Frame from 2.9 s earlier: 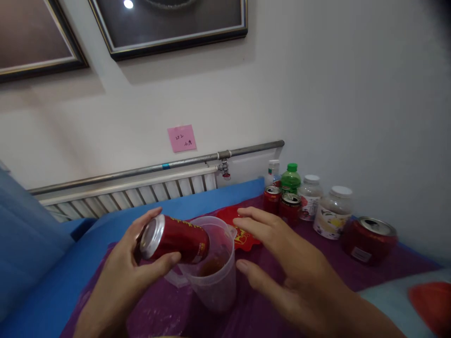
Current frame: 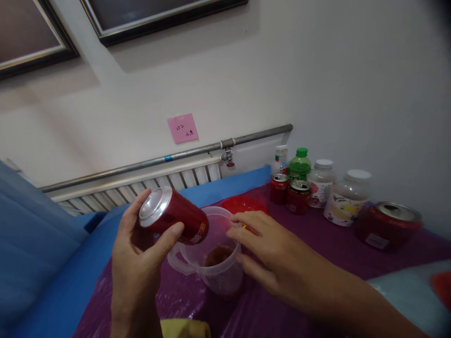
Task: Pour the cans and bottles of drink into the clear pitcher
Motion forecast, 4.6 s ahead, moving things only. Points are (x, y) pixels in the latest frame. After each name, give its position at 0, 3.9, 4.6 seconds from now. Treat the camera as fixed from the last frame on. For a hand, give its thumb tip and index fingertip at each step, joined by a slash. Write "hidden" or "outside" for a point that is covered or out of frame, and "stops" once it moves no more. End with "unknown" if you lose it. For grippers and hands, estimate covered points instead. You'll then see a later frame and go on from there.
red drink can with yellow lettering: (175, 217) (138, 254) hidden
red drink can with yellow lettering: (388, 227) (403, 226) (124, 234)
left hand: (180, 218)/(146, 190) (237, 265)/(220, 221) (148, 251)/(147, 212)
right hand: (241, 250)/(226, 246) (370, 224)/(356, 189) (176, 208)/(186, 166)

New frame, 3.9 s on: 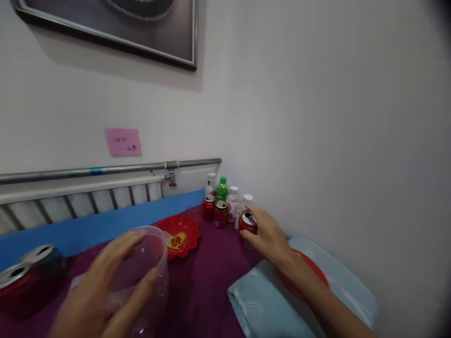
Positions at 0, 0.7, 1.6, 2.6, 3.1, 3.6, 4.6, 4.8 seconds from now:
red drink can with yellow lettering: (247, 225) (13, 260) (119, 235) (115, 222) (121, 221) (124, 220) (126, 219) (128, 219)
left hand: (153, 274)/(144, 236) (40, 285)/(46, 238) (105, 245)/(82, 221) (70, 242)/(33, 215) (73, 241)/(41, 214) (77, 241)/(42, 212) (84, 239)/(46, 212) (90, 237)/(51, 211)
right hand: (245, 227)/(240, 206) (97, 225)/(118, 185) (151, 230)/(144, 223) stops

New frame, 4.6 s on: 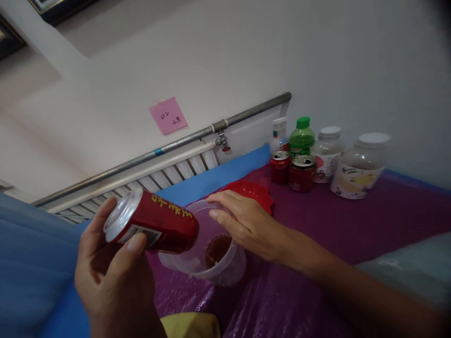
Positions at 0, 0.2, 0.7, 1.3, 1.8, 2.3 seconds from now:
red drink can with yellow lettering: (152, 222) (153, 222) (150, 224) (141, 227) (140, 229) (146, 218)
left hand: (143, 228)/(108, 202) (147, 225)/(111, 200) (141, 229)/(105, 204) (134, 237)/(91, 209) (131, 240)/(84, 213) (142, 225)/(86, 200)

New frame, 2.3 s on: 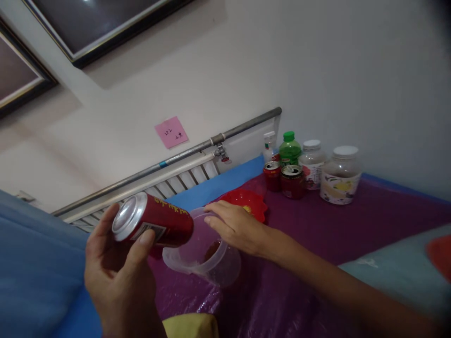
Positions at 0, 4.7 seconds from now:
red drink can with yellow lettering: (153, 221) (133, 272)
red drink can with yellow lettering: (292, 181) (160, 264)
left hand: (150, 226)/(112, 208) (172, 309)/(146, 284)
right hand: (208, 218)/(200, 214) (237, 254)/(228, 170)

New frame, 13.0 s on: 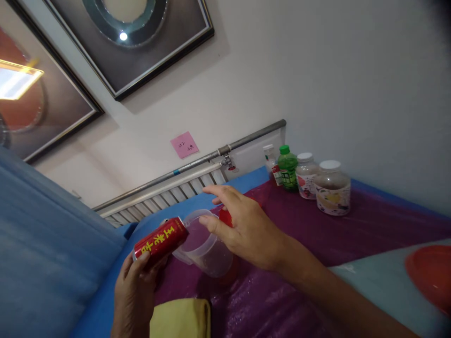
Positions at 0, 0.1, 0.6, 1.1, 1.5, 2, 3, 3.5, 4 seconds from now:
red drink can with yellow lettering: (161, 241) (163, 240) (184, 232) (188, 234) (188, 235) (188, 235) (188, 235) (188, 235) (167, 241)
left hand: (148, 248)/(151, 241) (151, 243)/(153, 236) (184, 226)/(165, 218) (189, 229)/(170, 220) (189, 230)/(170, 220) (189, 230)/(170, 220) (189, 231)/(171, 221) (189, 231)/(171, 222) (164, 244)/(136, 240)
right hand: (204, 217)/(198, 190) (204, 216)/(198, 192) (216, 222)/(208, 217) (214, 223)/(208, 221) (213, 222)/(208, 220) (212, 223)/(207, 218) (212, 222)/(208, 220) stops

